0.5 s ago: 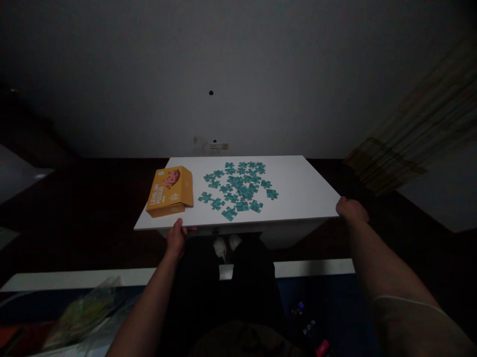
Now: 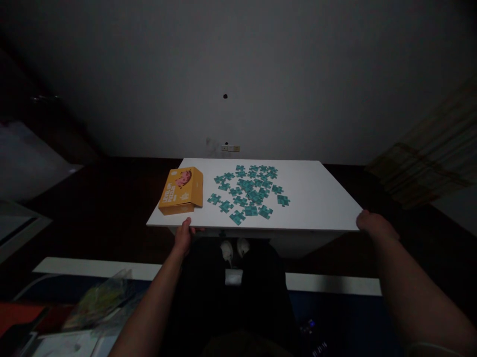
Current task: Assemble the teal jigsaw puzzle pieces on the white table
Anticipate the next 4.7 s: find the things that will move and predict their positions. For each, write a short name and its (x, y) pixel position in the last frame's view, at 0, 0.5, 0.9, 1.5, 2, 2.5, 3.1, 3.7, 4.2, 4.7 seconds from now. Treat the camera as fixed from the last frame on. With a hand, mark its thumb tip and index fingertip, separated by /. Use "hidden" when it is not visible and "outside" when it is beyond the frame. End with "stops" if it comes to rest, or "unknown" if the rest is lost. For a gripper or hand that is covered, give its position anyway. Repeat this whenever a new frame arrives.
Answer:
teal puzzle piece: hidden hidden hidden hidden hidden hidden hidden (305, 202) (285, 194) (255, 197)
left hand: (190, 217)/(190, 231) (227, 235)/(224, 251) (248, 209)/(241, 193) (246, 207)/(245, 196) (245, 206)/(246, 193) (250, 205)/(249, 192) (283, 207)/(285, 199) (251, 212)/(257, 205) (248, 211)/(253, 195) (247, 206)/(246, 189)
right hand: (363, 212)/(366, 218) (309, 206)/(307, 197) (251, 202)/(248, 195) (272, 188)/(269, 189) (259, 196)/(256, 190) (281, 201)/(278, 191) (317, 205)/(314, 198) (303, 203)/(304, 197) (284, 193)/(292, 191) (255, 194)/(260, 188)

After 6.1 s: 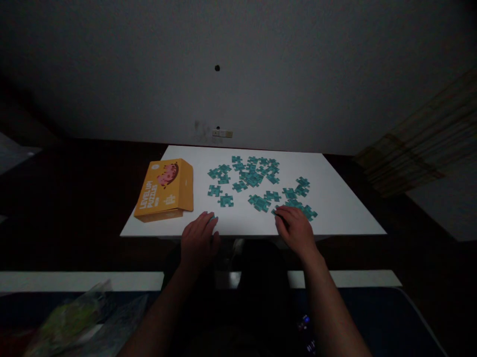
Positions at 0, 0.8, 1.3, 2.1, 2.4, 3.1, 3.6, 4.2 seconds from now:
teal puzzle piece: hidden hidden hidden (270, 177) (274, 174) (321, 177) (327, 171) (245, 200)
left hand: (214, 231)/(218, 220) (234, 197)/(231, 182) (233, 198)/(233, 183) (258, 193)/(257, 179) (264, 192)/(261, 179) (277, 187)/(272, 173) (270, 188)/(265, 175) (224, 211)/(226, 206)
right hand: (278, 217)/(274, 213) (282, 211)/(276, 207) (276, 168)/(270, 163) (275, 178)/(272, 174) (272, 179)/(269, 171) (324, 174)/(324, 173) (331, 173)/(334, 169) (251, 199)/(251, 197)

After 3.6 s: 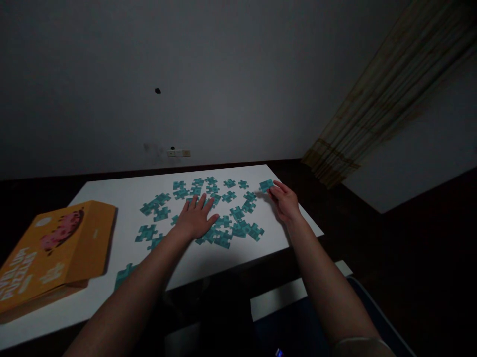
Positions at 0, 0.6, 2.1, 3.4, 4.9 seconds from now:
teal puzzle piece: (266, 185) (181, 239) hidden hidden hidden
stack of teal puzzle pieces: (125, 275) (125, 275) (125, 275) (125, 275) (158, 255)
teal puzzle piece: hidden hidden (243, 229) (244, 229) (265, 218)
left hand: (217, 214)/(212, 199) (148, 265)/(155, 255) (197, 255)/(198, 237) (189, 266)/(198, 252) (156, 243)/(164, 241)
right hand: (269, 188)/(272, 183) (187, 237)/(190, 232) (262, 232)/(262, 222) (239, 237)/(238, 225) (170, 233)/(181, 236)

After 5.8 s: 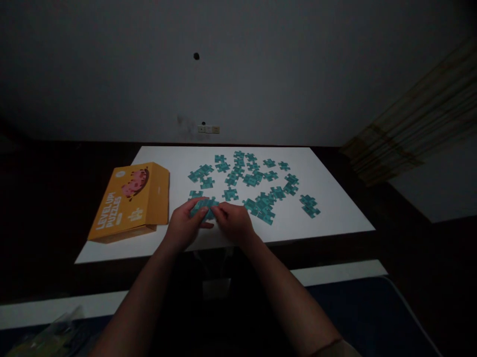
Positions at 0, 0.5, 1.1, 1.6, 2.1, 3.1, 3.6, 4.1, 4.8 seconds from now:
stack of teal puzzle pieces: (204, 208) (206, 208) (207, 208) (207, 208) (206, 209) (207, 206) (203, 207) (167, 191) (143, 186)
teal puzzle piece: (266, 215) (272, 213) (293, 191) (313, 186) stops
left hand: (211, 207)/(208, 202) (211, 205)/(208, 203) (212, 206)/(210, 203) (211, 204)/(210, 202) (211, 205)/(210, 202) (207, 203)/(208, 199) (201, 204)/(204, 199) (166, 194)/(166, 183) (138, 186)/(141, 179)
right hand: (213, 207)/(217, 219) (272, 224)/(269, 218) (300, 197)/(304, 198) (320, 186)/(321, 182) (319, 187)/(316, 183) (256, 180)/(254, 170) (207, 206)/(204, 196) unknown

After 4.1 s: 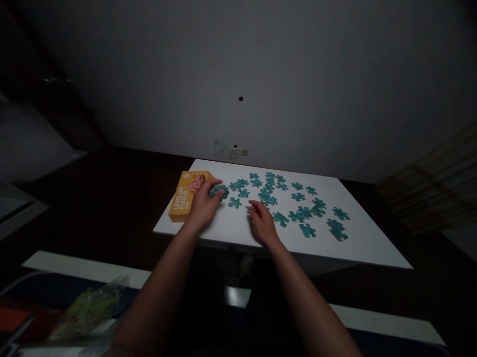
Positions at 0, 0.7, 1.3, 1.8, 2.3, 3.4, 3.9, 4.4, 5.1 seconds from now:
orange puzzle box: (186, 194) (196, 196) (193, 189) stops
stack of teal puzzle pieces: (219, 191) (197, 187) (219, 209) (214, 218) (217, 222) (209, 222) stops
teal puzzle piece: hidden hidden (245, 194) (243, 195) (243, 198) (235, 206) (244, 217) (251, 225) (246, 228)
teal puzzle piece: (235, 202) (235, 202) (235, 202) (235, 202) (235, 202) (235, 202) (235, 202) (235, 202) (236, 190)
left hand: (223, 192)/(222, 185) (198, 186)/(198, 181) (218, 204)/(222, 197) (210, 221)/(219, 214) (221, 218)/(222, 209) (235, 205)/(230, 206) (246, 217)/(244, 211) (248, 225)/(249, 223) (230, 198)/(226, 188)

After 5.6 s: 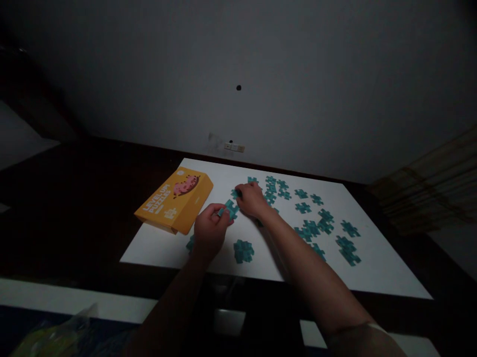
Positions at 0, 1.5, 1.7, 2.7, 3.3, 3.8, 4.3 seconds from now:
teal puzzle piece: (229, 209) (229, 176) stops
teal puzzle piece: hidden (255, 192) (254, 191) (250, 180) (237, 227) (242, 230) (242, 230)
left hand: (233, 209)/(226, 210) (228, 175)/(228, 175) (225, 178)/(229, 179) (222, 176)/(224, 174) (224, 176)/(223, 175) stops
right hand: (240, 197)/(236, 191) (255, 193)/(261, 192) unknown

